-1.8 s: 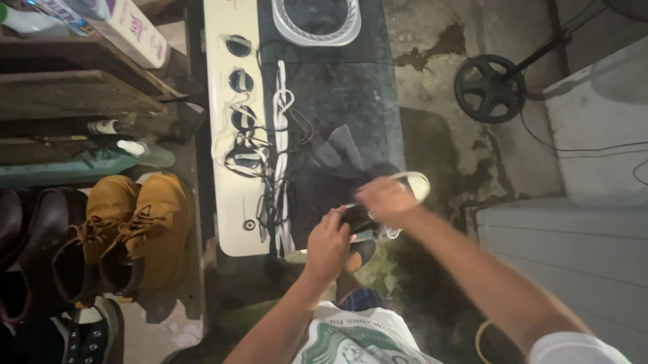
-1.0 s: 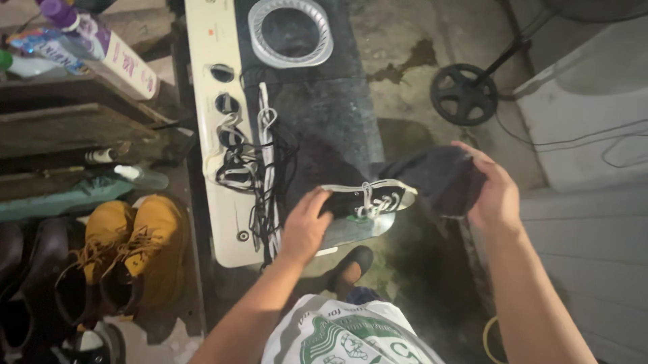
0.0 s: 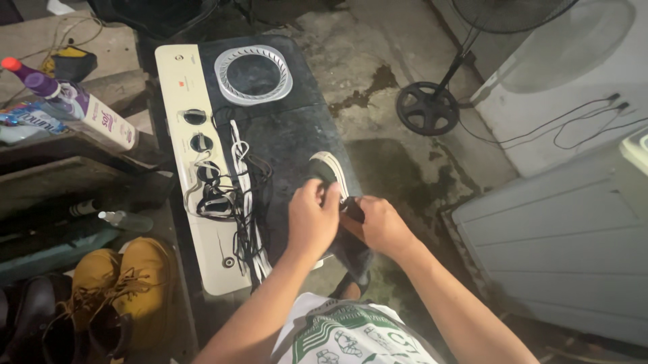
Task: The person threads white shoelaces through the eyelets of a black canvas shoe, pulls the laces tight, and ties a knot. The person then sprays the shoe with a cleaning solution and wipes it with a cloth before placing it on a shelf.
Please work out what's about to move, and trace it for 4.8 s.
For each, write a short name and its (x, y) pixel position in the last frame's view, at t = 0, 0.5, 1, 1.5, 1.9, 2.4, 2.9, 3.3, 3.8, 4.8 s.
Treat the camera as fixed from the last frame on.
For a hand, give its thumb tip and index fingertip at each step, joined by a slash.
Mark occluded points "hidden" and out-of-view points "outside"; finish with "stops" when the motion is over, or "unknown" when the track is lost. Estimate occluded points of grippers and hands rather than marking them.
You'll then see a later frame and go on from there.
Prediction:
black canvas sneaker with white laces: (330, 182) (341, 197) (350, 210) (361, 193) (351, 179) (304, 147) (285, 177) (283, 200) (292, 203) (297, 191)
dark gray cloth: (353, 238) (358, 182) (367, 205) (373, 178) (372, 174) (354, 201) (324, 221) (343, 201) (336, 203) (339, 191)
left hand: (336, 188)/(325, 190) (321, 171)/(346, 181) (351, 184)/(366, 181) (352, 168)/(385, 165) (354, 186)/(363, 178) (315, 147)/(312, 150) (272, 165)/(272, 169) (260, 182)/(261, 187) (272, 188)/(273, 196) (296, 205)/(283, 198)
right hand: (341, 221)/(355, 214) (361, 202)/(360, 166) (351, 155)/(352, 159) (372, 184)/(378, 157) (393, 133)/(376, 131) (342, 164)/(338, 132) (347, 205)/(341, 184) (355, 197)/(347, 177) (317, 195)/(317, 180) (337, 183)/(342, 180)

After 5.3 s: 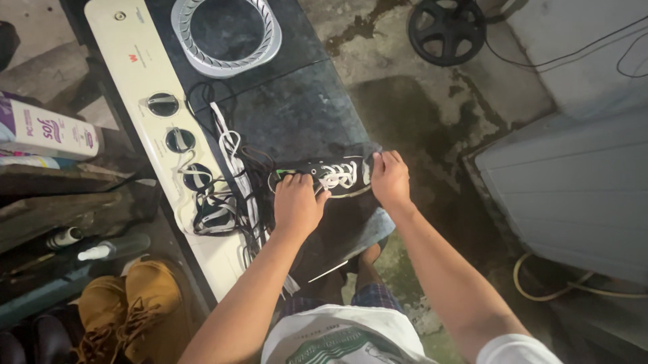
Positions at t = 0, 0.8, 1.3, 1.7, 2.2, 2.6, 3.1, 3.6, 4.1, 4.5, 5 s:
black canvas sneaker with white laces: (324, 176) (331, 176) (341, 178) (337, 204) (279, 223) (275, 241) (298, 253) (307, 267) (237, 314) outside outside
dark gray cloth: (374, 162) (386, 174) (401, 177) (381, 157) (388, 191) (306, 204) (330, 242) (351, 245) (330, 323) (306, 220) (264, 138)
left hand: (328, 194)/(312, 187) (329, 194)/(312, 189) (329, 184)/(324, 184) (340, 209)/(326, 215) (259, 219)/(265, 226) (259, 225)/(267, 239) (281, 248)/(284, 258) (290, 260)/(296, 262) (205, 322)/(228, 317) outside outside
right hand: (375, 154)/(379, 161) (378, 152)/(384, 162) (377, 199)/(376, 197) (368, 149)/(370, 156) (354, 160)/(363, 167) (303, 231)/(303, 227) (331, 288)/(328, 284) (346, 304)/(342, 305) (352, 299)/(344, 287) (306, 221)/(306, 168) (245, 153)/(256, 94)

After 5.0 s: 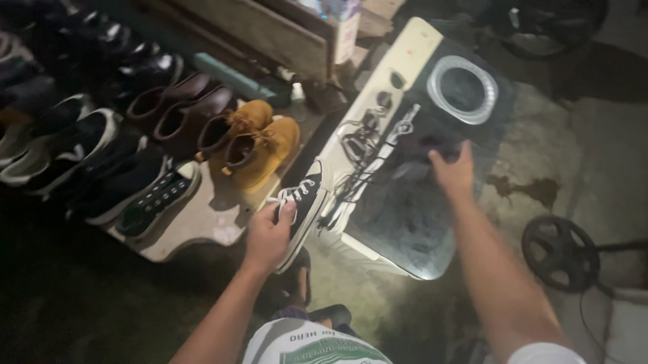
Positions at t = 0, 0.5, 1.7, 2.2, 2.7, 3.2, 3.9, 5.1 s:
black canvas sneaker with white laces: (302, 210) (222, 210) (188, 198) (191, 205) (200, 207) (198, 207) (200, 200) (200, 200)
dark gray cloth: (430, 162) (436, 132) stops
unlaced black sneaker with green lining: (159, 199) (159, 199) (159, 199) (159, 199) (159, 199) (161, 187) (105, 175) (401, 258)
left hand: (292, 202)/(293, 218) (232, 225)/(232, 225) (198, 224)/(200, 203) (201, 202)/(190, 207) (202, 187)/(211, 176) (155, 213)/(158, 202) (104, 182)/(102, 188) (399, 216)/(406, 208)
right hand: (432, 152)/(465, 141) (286, 218)/(288, 213) (211, 224)/(214, 217) (223, 216)/(241, 221) (243, 198)/(244, 193) (248, 195)/(250, 192) (257, 210)/(259, 210) (408, 268)/(414, 272)

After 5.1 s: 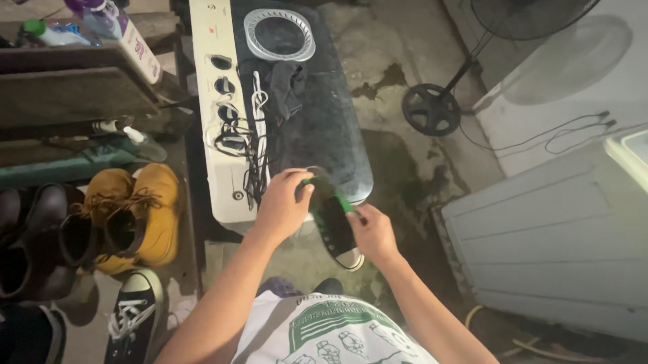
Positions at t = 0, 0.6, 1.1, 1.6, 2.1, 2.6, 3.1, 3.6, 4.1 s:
unlaced black sneaker with green lining: (334, 219) (337, 170) (337, 162) (312, 107) stops
white shoelace: (230, 133) (230, 133) (244, 143) (287, 93) (302, 81) (287, 91) (284, 73) (325, 61) (318, 70)
left hand: (310, 188)/(309, 177) (252, 158)/(249, 157) (227, 135)/(227, 136) (280, 55)/(282, 61) (278, 85)/(278, 82) (284, 136)/(284, 147) (229, 59)/(235, 63) (241, 68)/(244, 55) (242, 62)/(241, 58)
right hand: (349, 214)/(355, 212) (354, 172)/(353, 178) (352, 166)/(363, 165) (281, 111)/(284, 85) (324, 52)/(310, 55) (293, 30)/(282, 38) (337, 38)/(325, 40) (403, 40)/(392, 42) (403, 60)/(393, 60)

